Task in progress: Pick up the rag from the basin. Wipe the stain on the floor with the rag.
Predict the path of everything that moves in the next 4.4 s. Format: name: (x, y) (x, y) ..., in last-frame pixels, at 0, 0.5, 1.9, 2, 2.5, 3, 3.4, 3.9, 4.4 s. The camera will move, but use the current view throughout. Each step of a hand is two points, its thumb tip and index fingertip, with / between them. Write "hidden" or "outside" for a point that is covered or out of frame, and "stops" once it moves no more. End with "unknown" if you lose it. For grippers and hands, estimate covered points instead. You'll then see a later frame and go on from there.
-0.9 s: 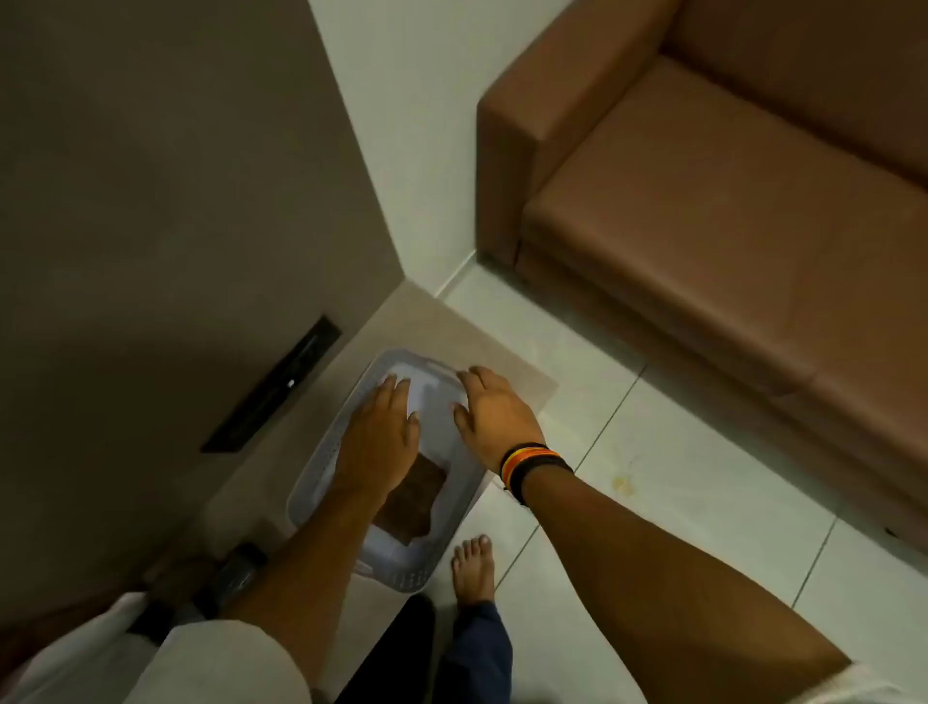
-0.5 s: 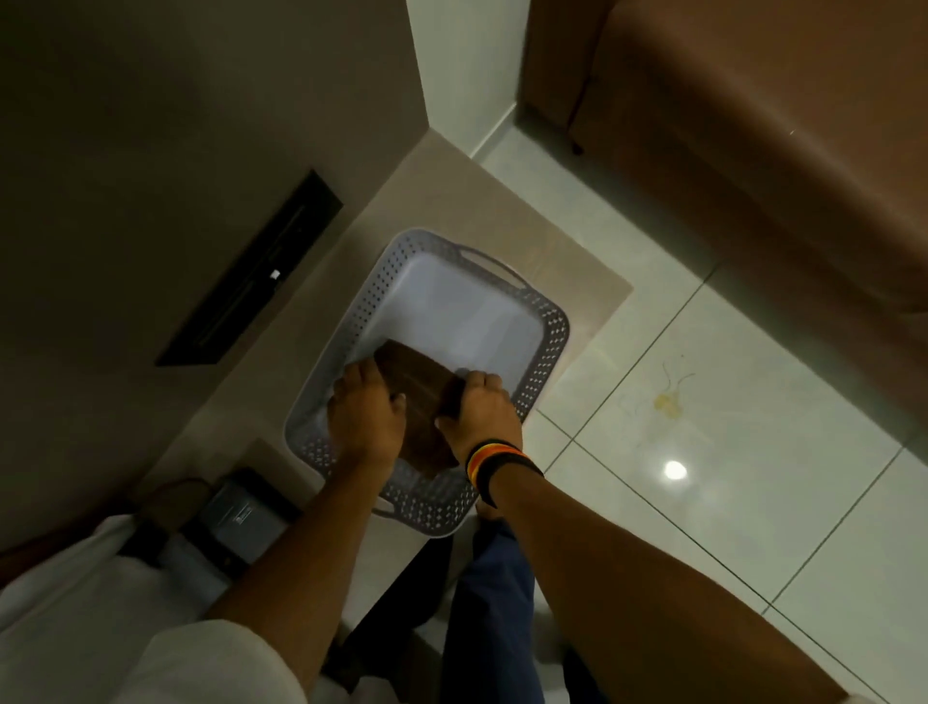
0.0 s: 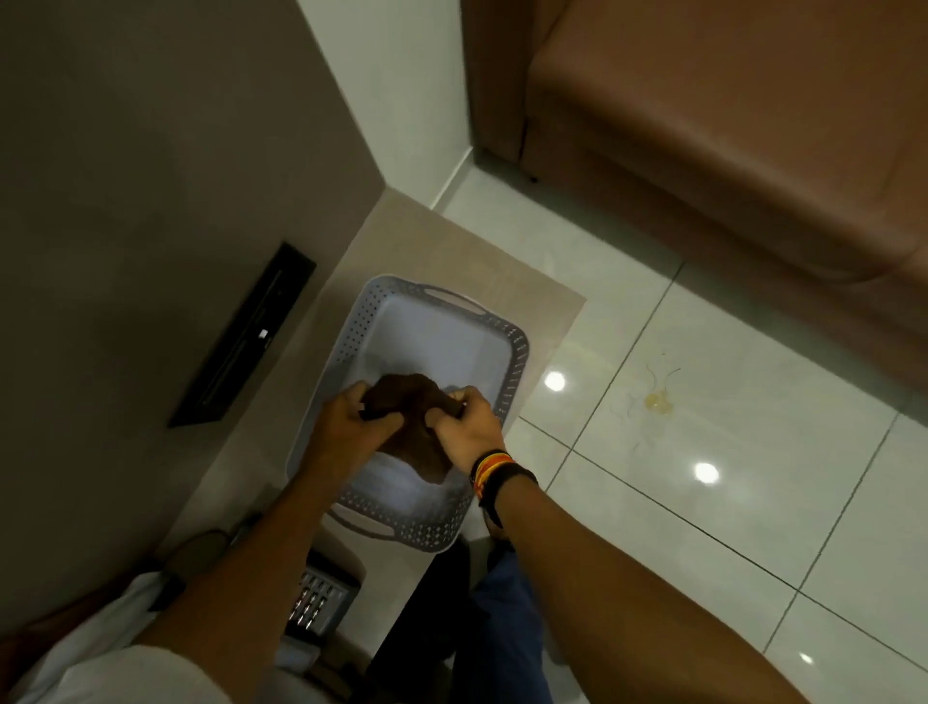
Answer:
dark brown rag: (413, 421) (711, 471) (667, 432) (690, 420) (680, 413) (682, 445) (636, 423) (624, 431) (659, 426)
left hand: (402, 421)/(391, 408) (674, 448)/(655, 425) (601, 454)/(596, 377) (601, 454)/(594, 377) (600, 454)/(595, 375) (600, 451)/(580, 371) (586, 450)/(577, 369) stops
right hand: (430, 416)/(439, 408) (698, 458)/(719, 452) (647, 434)/(665, 407) (674, 410)/(699, 393) (663, 412)/(678, 388) (664, 440)/(681, 417) (610, 415)/(629, 394) (596, 427)/(613, 403) (637, 420)/(660, 401)

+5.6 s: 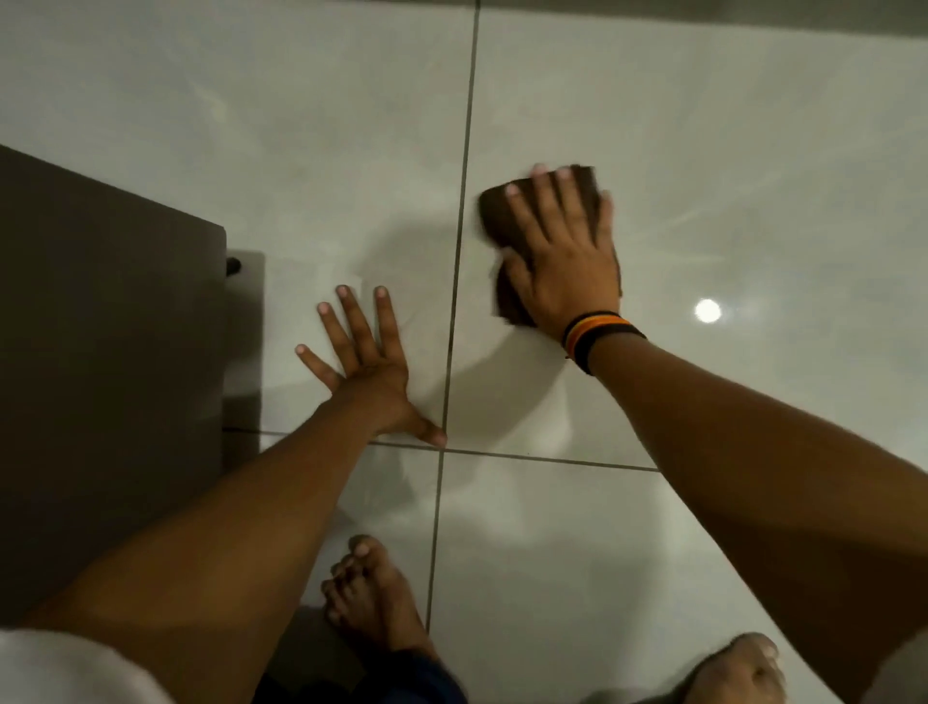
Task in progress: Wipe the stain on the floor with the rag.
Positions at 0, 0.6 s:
dark brown rag: (545, 242) (549, 571)
left hand: (451, 448)/(375, 292) (517, 585)/(544, 423)
right hand: (516, 256)/(520, 190) (574, 536)/(548, 495)

